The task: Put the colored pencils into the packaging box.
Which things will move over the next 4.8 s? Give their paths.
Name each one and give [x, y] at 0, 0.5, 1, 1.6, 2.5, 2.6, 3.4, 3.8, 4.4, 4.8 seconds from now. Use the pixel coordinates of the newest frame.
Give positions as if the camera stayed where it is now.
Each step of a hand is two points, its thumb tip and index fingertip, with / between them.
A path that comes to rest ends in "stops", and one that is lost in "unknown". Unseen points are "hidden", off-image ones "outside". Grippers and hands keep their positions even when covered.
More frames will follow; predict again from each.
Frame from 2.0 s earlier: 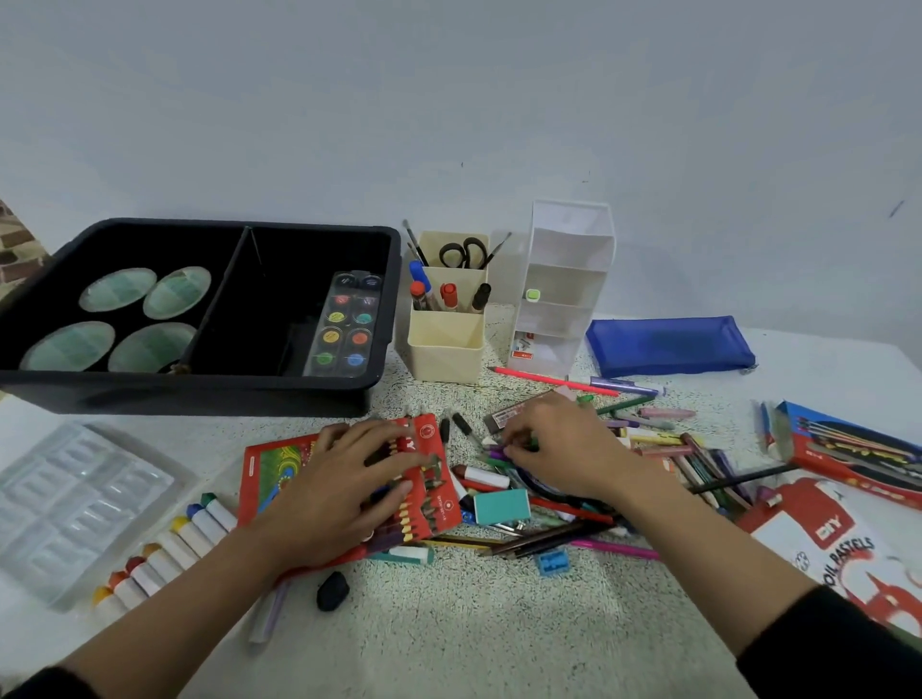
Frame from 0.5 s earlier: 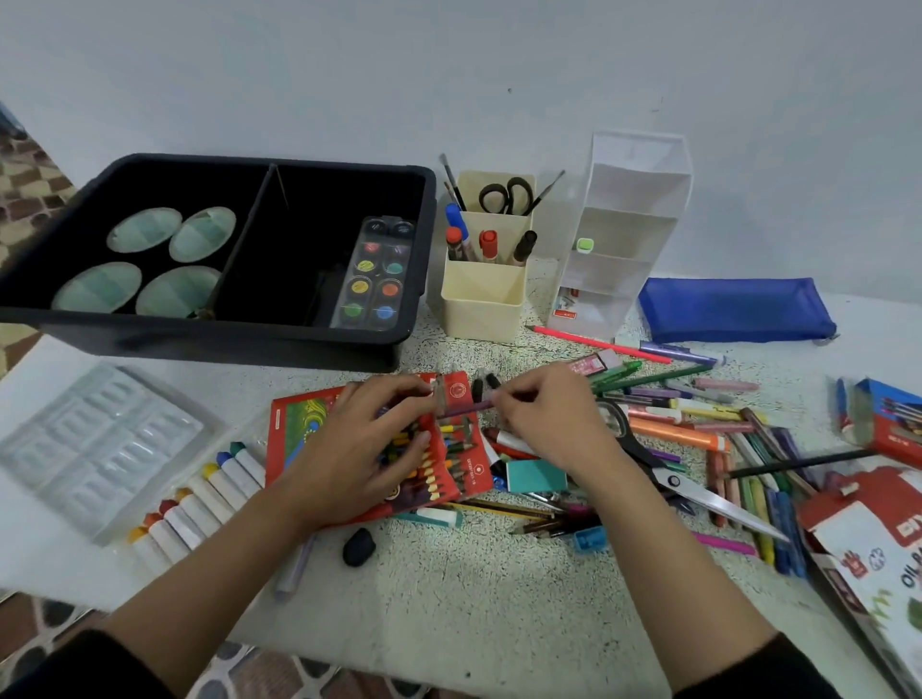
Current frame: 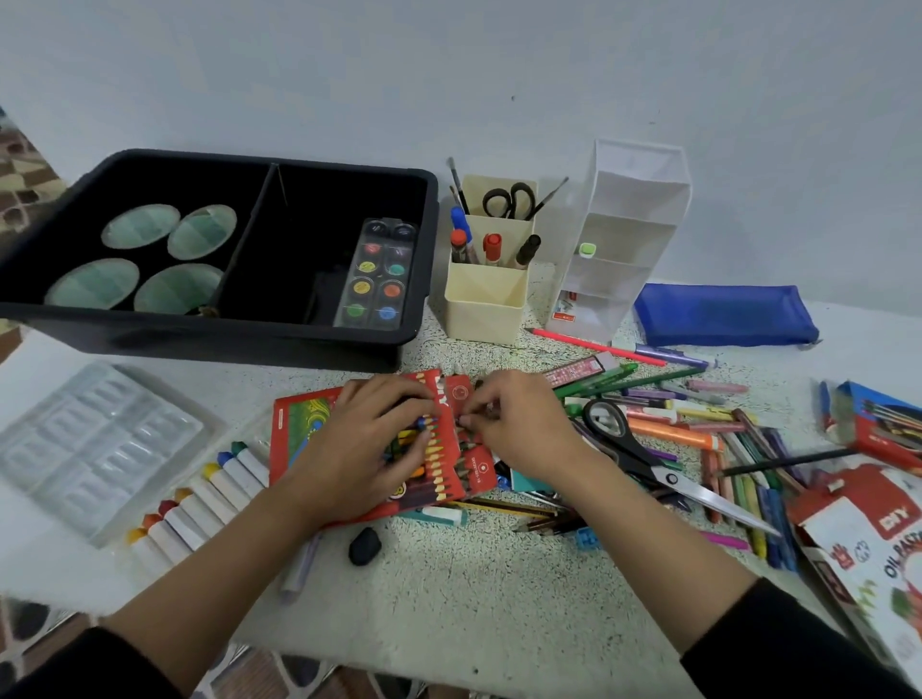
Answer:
brown colored pencil: [547, 520] [551, 511] [567, 484] [523, 361] hidden hidden hidden hidden hidden hidden
dark brown colored pencil: [569, 525] [569, 525] [569, 525] [569, 525] [569, 525] [569, 525] [533, 407] [518, 356] [464, 387] hidden
left hand: [427, 435]/[433, 410] [431, 440]/[458, 419] [433, 436]/[445, 413] [431, 433]/[440, 409] [428, 432]/[435, 413] [429, 433]/[436, 414] [434, 437]/[450, 415] [430, 432]/[440, 411] [430, 436]/[447, 412] [430, 436]/[439, 417]
right hand: [461, 418]/[455, 419] [521, 522]/[524, 514] [528, 495]/[526, 487] [598, 316]/[590, 321] [459, 404]/[458, 401] [484, 425]/[482, 425] [527, 421]/[531, 421] [566, 306]/[568, 307] [472, 384]/[480, 384] [490, 391]/[473, 395]

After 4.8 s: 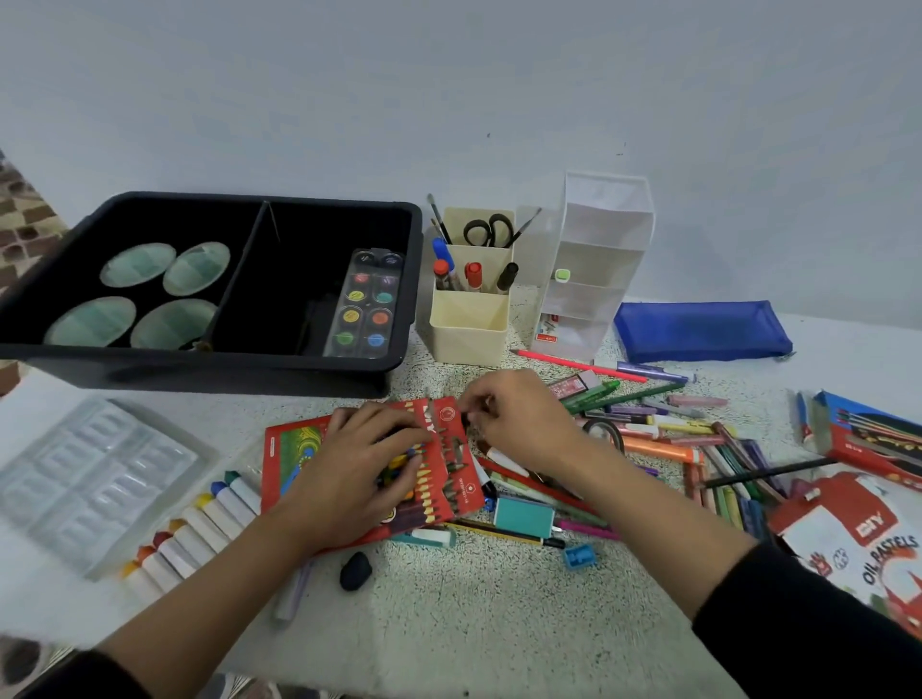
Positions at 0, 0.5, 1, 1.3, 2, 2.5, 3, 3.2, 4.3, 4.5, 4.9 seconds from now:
red colored pencil: [539, 487] [497, 472] [517, 409] [496, 381] [466, 403] hidden hidden hidden hidden hidden hidden
green colored pencil: [530, 448] [530, 448] [530, 448] [530, 448] [530, 448] [530, 448] [530, 448] [517, 447] [479, 378] [463, 388] [455, 401]
left hand: [418, 459]/[427, 440] [418, 457]/[447, 436] [416, 456]/[429, 430] [415, 456]/[426, 432] [416, 460]/[432, 435] [416, 461]/[432, 443] [418, 461]/[434, 443] [421, 461]/[436, 445] [419, 456]/[429, 430] [421, 457]/[429, 429] [422, 453]/[429, 419]
right hand: [476, 413]/[460, 417] [492, 479]/[507, 467] [498, 354]/[509, 365] [532, 340]/[532, 346] [477, 400]/[484, 395] [468, 418]/[460, 414] [533, 422]/[528, 429] [527, 449]/[527, 444] [498, 358]/[503, 358] [492, 374]/[487, 380] [482, 387]/[480, 385]

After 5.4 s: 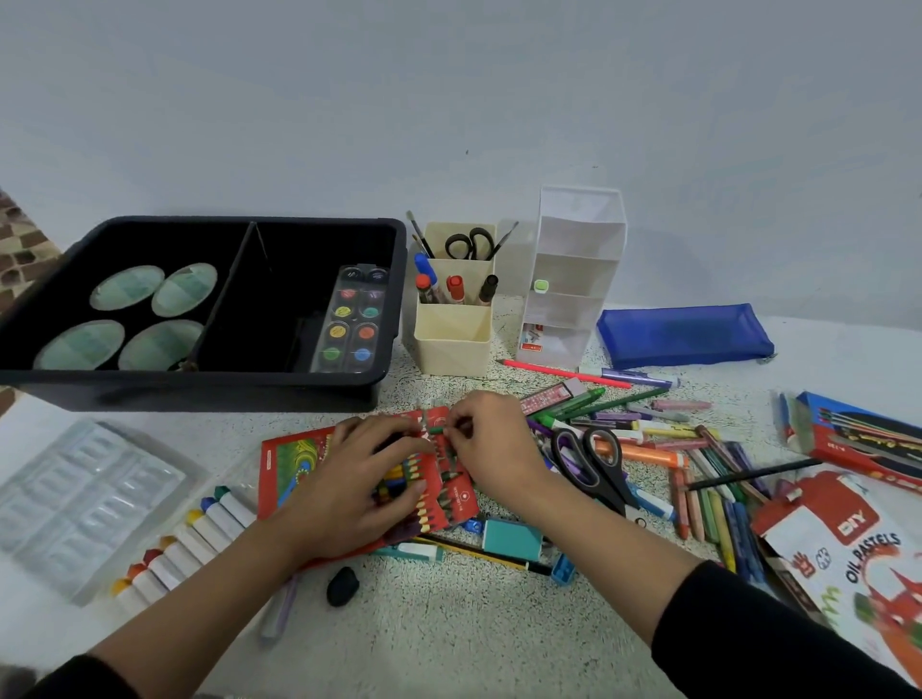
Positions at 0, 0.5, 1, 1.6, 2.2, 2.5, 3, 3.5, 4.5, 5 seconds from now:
red colored pencil box: [367, 484] [379, 485] [382, 484] [383, 483] [385, 484] [383, 485] [384, 486] [394, 480] stops
purple colored pencil: hidden hidden hidden [515, 408] [505, 382] [496, 412] [468, 436] [480, 435] stops
magenta colored pencil: [578, 549] [578, 549] [578, 549] [578, 549] [578, 549] [578, 549] [578, 549] [578, 549] [601, 547] [582, 541]
left hand: [423, 481]/[430, 446] [436, 483]/[448, 445] [441, 470]/[444, 430] [439, 465]/[458, 439] [427, 456]/[440, 433] [428, 456]/[441, 433] [438, 462]/[443, 424] [447, 460]/[451, 429] [451, 457]/[469, 432] [448, 456]/[463, 433]
right hand: [455, 424]/[448, 434] [469, 431]/[451, 424] [475, 430]/[471, 426] [525, 414]/[533, 413] [518, 363]/[532, 347] [511, 409]/[522, 397] [472, 428]/[475, 428] [504, 434]/[496, 429] [564, 541]/[573, 542] [558, 509]/[560, 512]

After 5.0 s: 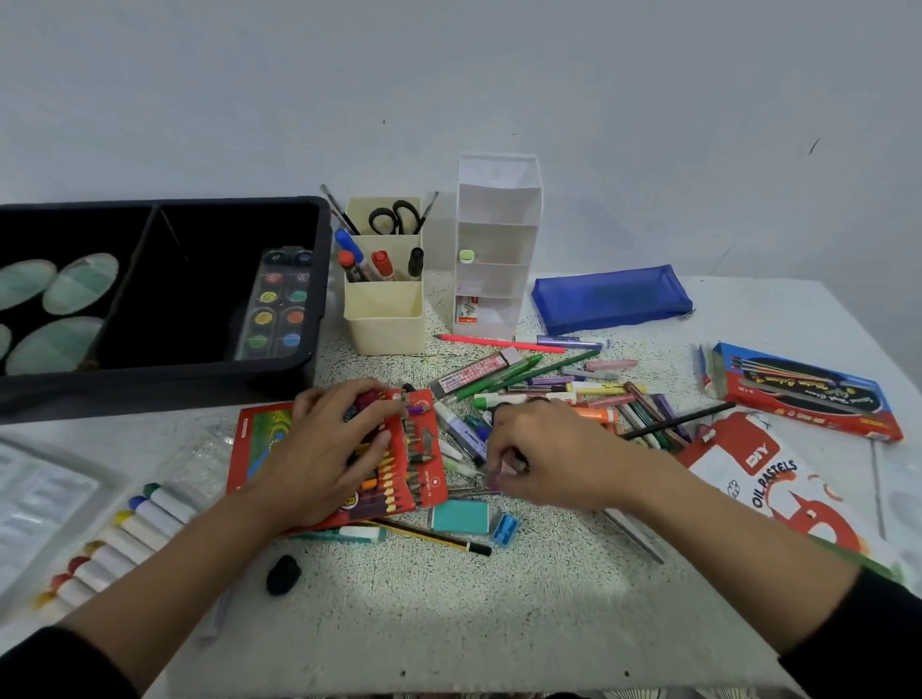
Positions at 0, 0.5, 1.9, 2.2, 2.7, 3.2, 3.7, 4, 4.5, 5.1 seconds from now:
magenta colored pencil: [487, 490] [506, 471] [417, 404] [399, 416] hidden hidden hidden hidden hidden hidden
black colored pencil: [677, 421] [677, 421] [677, 421] [677, 421] [677, 421] [611, 389] [527, 348] [463, 317] [424, 384] [427, 420]
left hand: [385, 433]/[400, 409] [384, 431]/[399, 408] [382, 433]/[392, 403] [389, 441]/[393, 410] [390, 437]/[403, 410] [391, 435]/[414, 410] [393, 435]/[415, 409] [389, 428]/[410, 405] [371, 417]/[393, 401] [386, 429]/[392, 413]
right hand: [495, 472]/[497, 475] [495, 445]/[505, 449] [465, 392]/[461, 388] [422, 409]/[412, 409] [425, 402]/[405, 401] [599, 422]/[579, 419] [591, 401]/[582, 405] [467, 324]/[457, 320] [454, 364]/[465, 364] [438, 418]/[451, 415]

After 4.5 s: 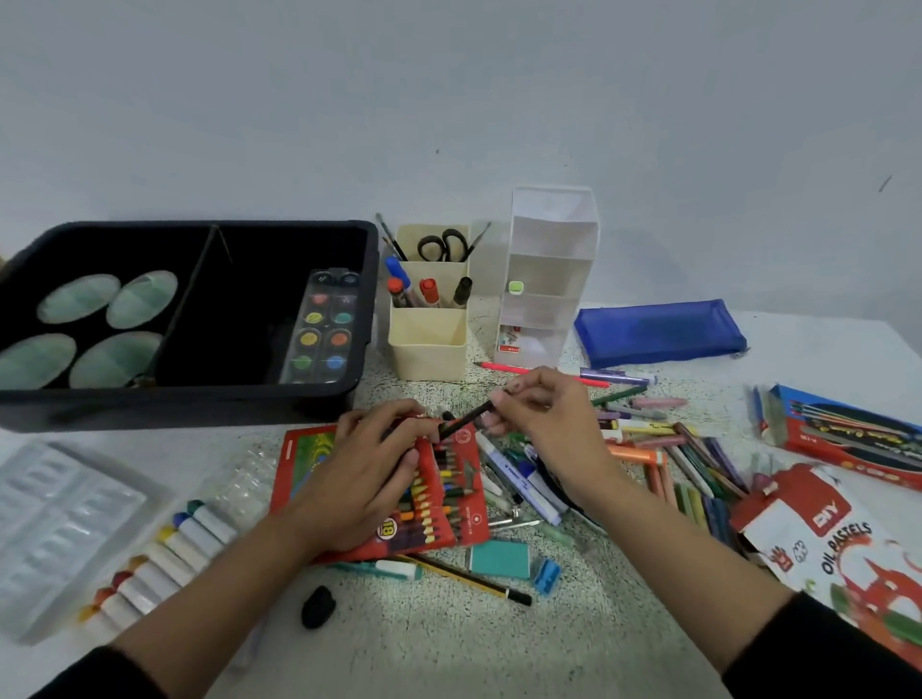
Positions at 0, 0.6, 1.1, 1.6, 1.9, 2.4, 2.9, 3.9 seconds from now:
black colored pencil: [470, 417] [470, 453] [475, 448] [457, 460] [457, 460] [457, 460] [457, 460] hidden
neon pink colored pencil: [519, 370] [519, 370] [519, 370] [519, 370] [493, 362] [490, 368] [512, 389] [476, 451]
left hand: [413, 448]/[435, 432] [428, 460]/[433, 443] [419, 451]/[429, 443] [418, 454]/[431, 442] [420, 462]/[456, 445] [413, 455]/[436, 437] [414, 454]/[437, 436] [433, 453]/[437, 416]
right hand: [500, 397]/[510, 396] [479, 451]/[493, 449] [505, 447]/[508, 446] [478, 411]/[467, 413] [518, 375]/[500, 360] [519, 376]/[501, 357] [543, 348]/[545, 343] [514, 446]/[515, 446]

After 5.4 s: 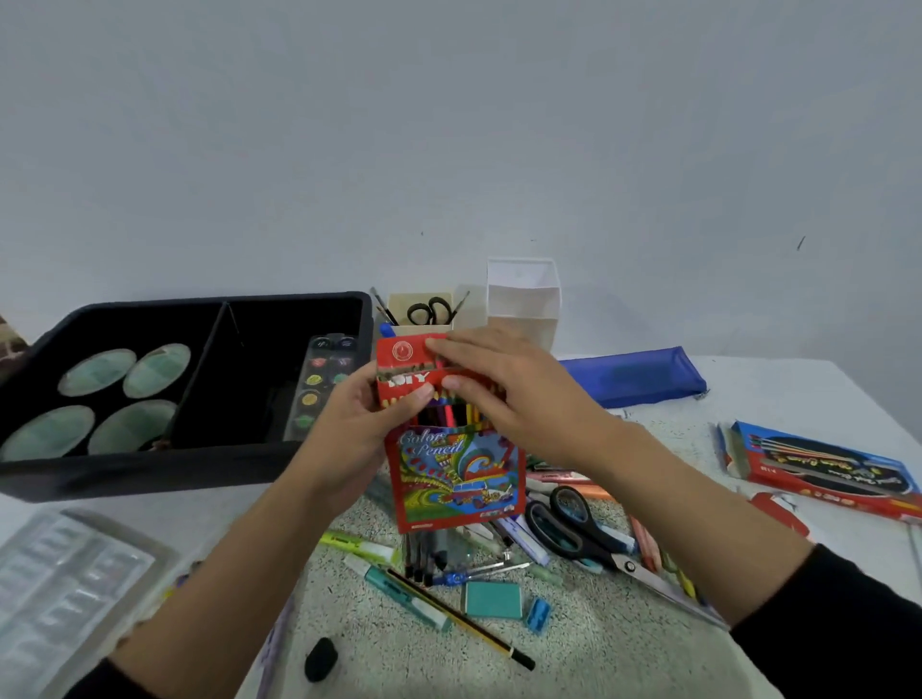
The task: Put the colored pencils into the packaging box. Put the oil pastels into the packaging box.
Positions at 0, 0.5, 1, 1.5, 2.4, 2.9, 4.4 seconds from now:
red colored pencil box: [451, 435] [455, 447] [457, 443] [461, 445] [723, 385] [749, 350] [817, 406]
blue and red pencil carton: [825, 467] [825, 467] [825, 467] [825, 467] [825, 467] [816, 466] [782, 411]
blue pencil pouch: [634, 376] [634, 376] [634, 376] [634, 376] [634, 376] [634, 376] [656, 384]
left hand: [427, 395]/[430, 370] [425, 399]/[430, 375] [425, 398]/[427, 369] [432, 391]/[431, 363] [718, 367]/[704, 332] [739, 345]/[730, 319] [665, 405]/[631, 378]
right hand: [447, 375]/[433, 344] [471, 383]/[456, 350] [464, 391]/[456, 376] [477, 389]/[467, 361] [805, 378]/[801, 386] [846, 502]/[812, 434] [772, 434]/[783, 388]

